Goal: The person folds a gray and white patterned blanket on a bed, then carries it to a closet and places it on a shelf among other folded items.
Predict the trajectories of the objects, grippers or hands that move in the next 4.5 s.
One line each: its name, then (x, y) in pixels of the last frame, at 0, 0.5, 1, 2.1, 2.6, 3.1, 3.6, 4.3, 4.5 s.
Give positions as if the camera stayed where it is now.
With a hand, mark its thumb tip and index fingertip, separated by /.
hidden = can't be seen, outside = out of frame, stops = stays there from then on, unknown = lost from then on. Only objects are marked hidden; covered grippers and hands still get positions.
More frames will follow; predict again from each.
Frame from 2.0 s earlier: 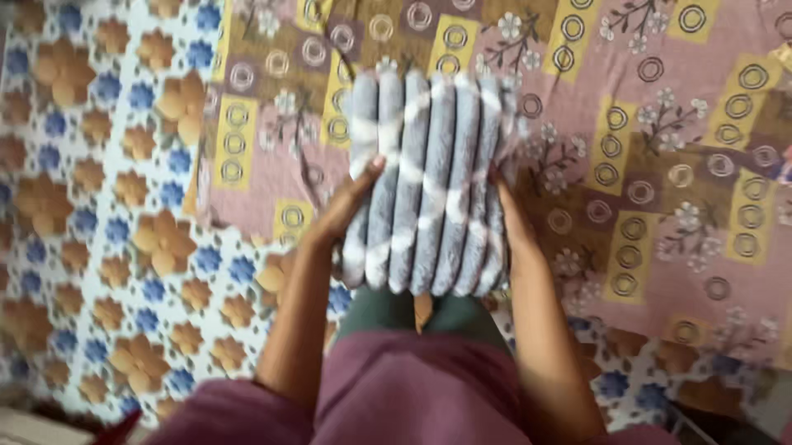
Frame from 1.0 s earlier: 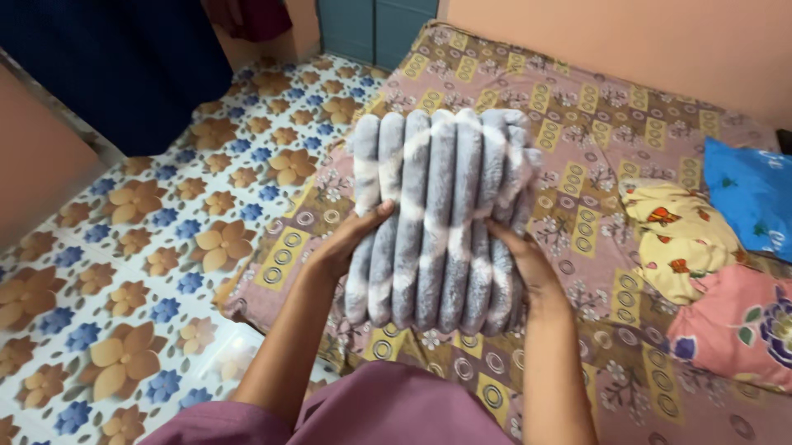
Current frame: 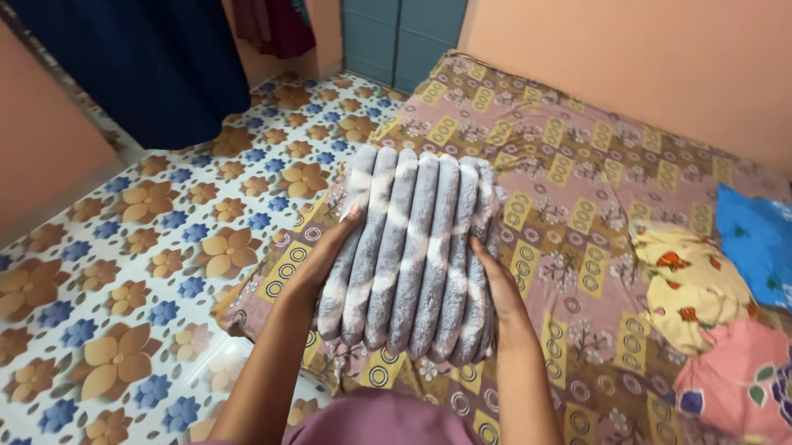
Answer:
folded gray and white patterned blanket: (412, 251) (429, 244) (350, 275) (89, 419) (42, 401) (11, 321) outside outside outside
left hand: (359, 208)/(381, 220) (376, 214)/(390, 217) (273, 261)/(295, 253) outside outside outside outside outside outside
right hand: (474, 239)/(451, 240) (482, 214)/(454, 222) (399, 222)/(374, 235) (131, 326)/(121, 342) (66, 309)/(63, 327) (38, 236)/(47, 261) outside/(4, 249) outside outside

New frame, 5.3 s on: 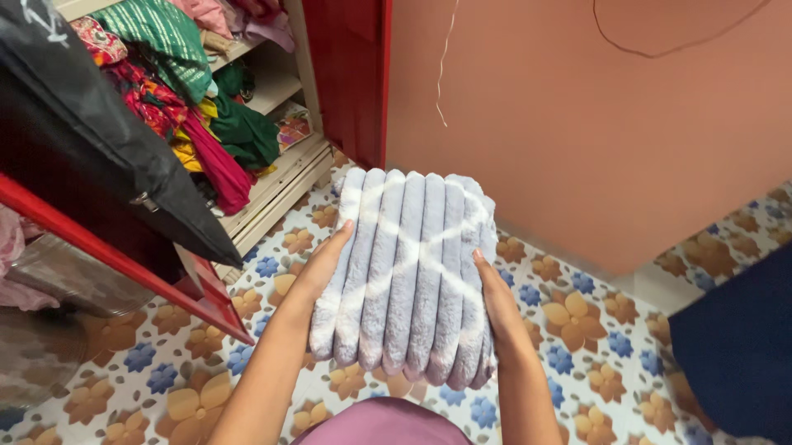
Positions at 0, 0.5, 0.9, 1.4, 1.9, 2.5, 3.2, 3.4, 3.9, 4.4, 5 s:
folded gray and white patterned blanket: (407, 273) (426, 215) (396, 174) (334, 101) (288, 67) (247, 24) (245, 23) (240, 15) (226, 9) outside outside
left hand: (349, 225)/(359, 227) (390, 199)/(384, 195) (357, 162)/(351, 160) (296, 97)/(298, 97) (247, 69)/(248, 70) (205, 29)/(206, 44) (208, 15)/(196, 30) (202, 4)/(194, 24) outside/(177, 19) outside outside
right hand: (478, 254)/(457, 255) (475, 194)/(464, 194) (434, 147)/(422, 159) (389, 56)/(378, 79) (363, 51)/(343, 81) outside/(270, 11) outside/(270, 25) outside/(261, 13) outside/(242, 7) outside outside

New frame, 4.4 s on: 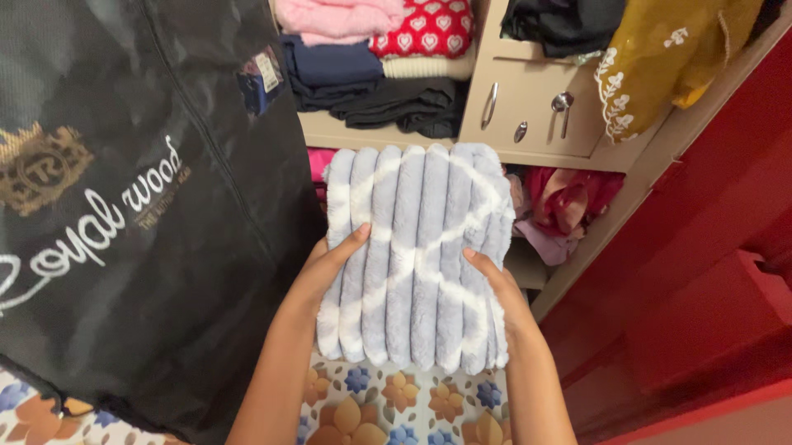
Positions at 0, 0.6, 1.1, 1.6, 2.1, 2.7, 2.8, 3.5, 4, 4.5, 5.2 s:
folded gray and white patterned blanket: (416, 257) (392, 209) (401, 156) (403, 100) (405, 19) outside outside outside outside outside outside
left hand: (366, 226)/(372, 222) (345, 169)/(356, 170) (335, 118)/(360, 135) (343, 56)/(370, 75) (357, 19)/(379, 32) outside outside outside outside outside outside
right hand: (470, 252)/(455, 247) (449, 204)/(440, 208) (456, 147)/(447, 144) (458, 89)/(438, 97) outside/(436, 4) outside outside outside outside outside outside

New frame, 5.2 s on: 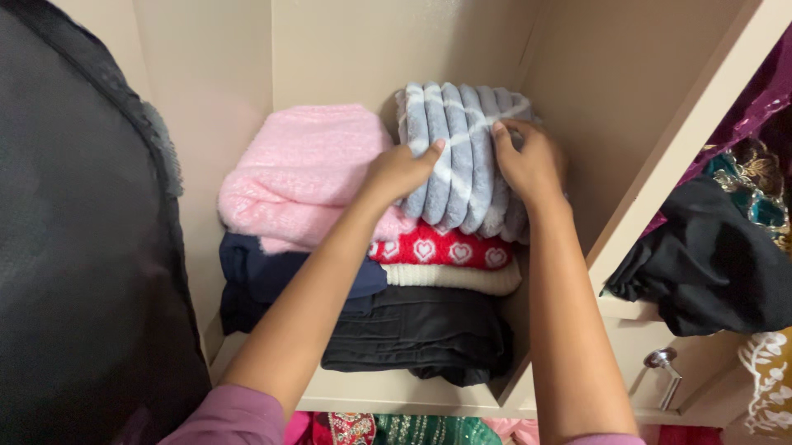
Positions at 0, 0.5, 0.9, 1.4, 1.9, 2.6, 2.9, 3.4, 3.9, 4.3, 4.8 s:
folded gray and white patterned blanket: (468, 158) (456, 161) (449, 176) (457, 171) (460, 168) stops
left hand: (437, 148)/(420, 164) (436, 102)/(421, 87) (446, 126)/(434, 103) (449, 125)/(437, 105) (444, 124)/(432, 106) (472, 169)/(452, 136) (462, 168)/(442, 136) (450, 183)/(441, 146) (450, 191)/(439, 150) (454, 142)/(455, 119) (430, 129)/(426, 109)
right hand: (495, 129)/(504, 120) (485, 118)/(501, 108) (470, 120)/(485, 102) (482, 128)/(497, 114) (485, 158)/(497, 142) (497, 171)/(503, 148) (467, 191)/(481, 160) (472, 185)/(484, 156) (458, 193)/(459, 163) (460, 159)/(460, 138) (471, 131)/(478, 113)

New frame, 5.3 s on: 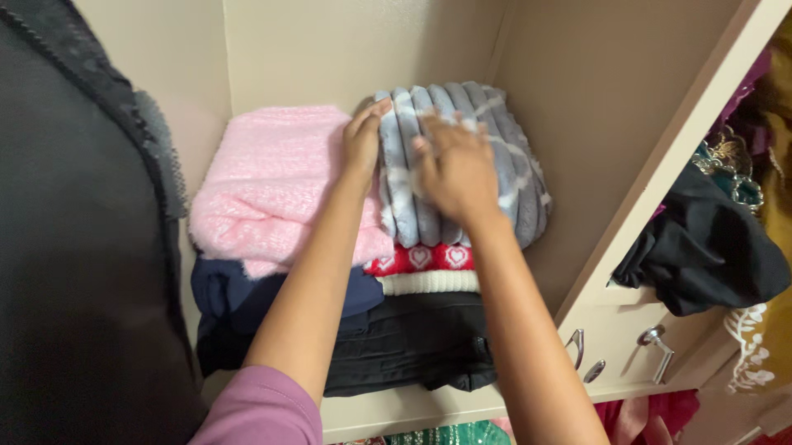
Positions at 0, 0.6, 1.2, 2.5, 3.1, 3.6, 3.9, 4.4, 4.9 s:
left hand: (378, 114)/(390, 102) (398, 129)/(401, 118) (441, 164)/(443, 135) (357, 196)/(343, 176) (337, 244)/(319, 202) (414, 255)/(421, 201) (398, 232)/(425, 192) (406, 258)/(408, 207) (375, 286)/(370, 244)
right hand: (417, 148)/(423, 124) (473, 153)/(485, 131) (459, 165)/(474, 136) (469, 173)/(490, 149) (473, 191)/(501, 163) (476, 254)/(495, 184) (488, 246)/(494, 182) (491, 248)/(496, 188) (485, 244)/(496, 200)

